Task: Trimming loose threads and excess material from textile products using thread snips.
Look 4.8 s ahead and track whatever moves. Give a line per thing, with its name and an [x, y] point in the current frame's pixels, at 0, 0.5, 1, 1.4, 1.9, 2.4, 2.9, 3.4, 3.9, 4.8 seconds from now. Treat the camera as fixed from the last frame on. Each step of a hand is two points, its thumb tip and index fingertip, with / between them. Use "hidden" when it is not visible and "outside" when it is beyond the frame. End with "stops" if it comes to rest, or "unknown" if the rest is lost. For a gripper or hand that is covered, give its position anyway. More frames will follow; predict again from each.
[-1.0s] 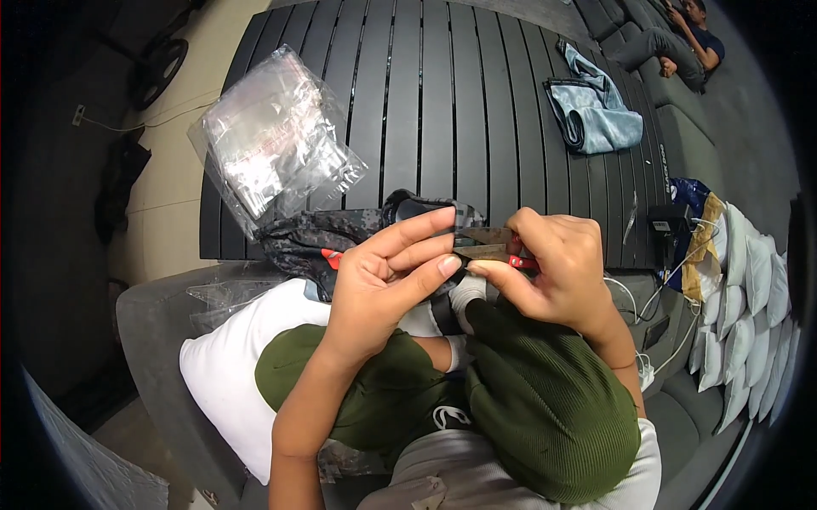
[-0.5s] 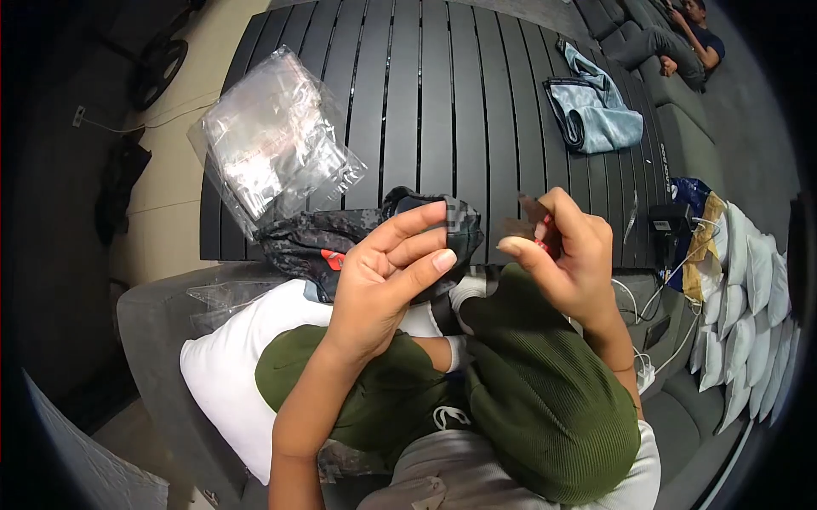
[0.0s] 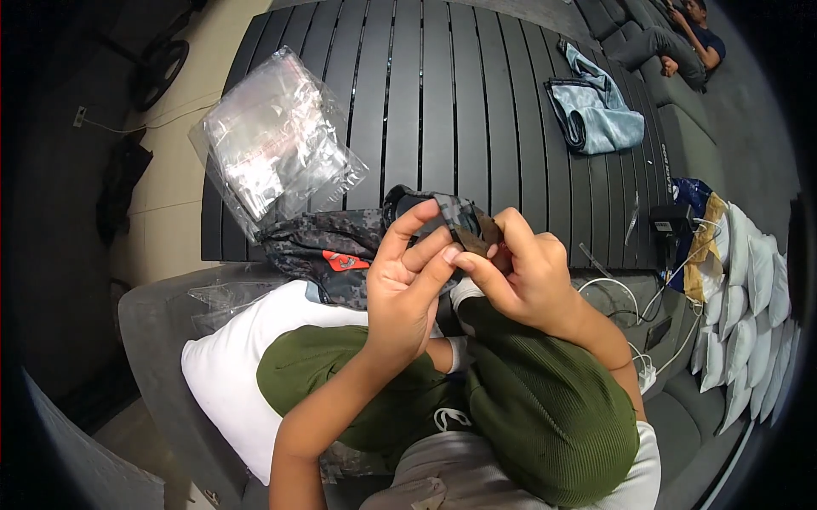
red-handled thread snips: [486, 238] [486, 237] [493, 249] [513, 235] [533, 234] [521, 236] [501, 248] [495, 243] [498, 246] [558, 226]
left hand: [447, 255]/[430, 201] [455, 265]/[440, 204] [456, 279]/[442, 213] [461, 271]/[437, 188] [440, 267]/[409, 174] [458, 276]/[410, 173] [463, 284]/[425, 184] [459, 280]/[423, 181] [463, 276]/[416, 185] [446, 265]/[423, 186]
right hand: [455, 265]/[492, 245] [455, 261]/[493, 244] [460, 267]/[501, 253] [494, 253]/[512, 244] [496, 254]/[529, 233] [489, 265]/[523, 240] [471, 274]/[509, 249] [467, 263]/[503, 247] [464, 269]/[503, 252] [547, 206]/[536, 223]

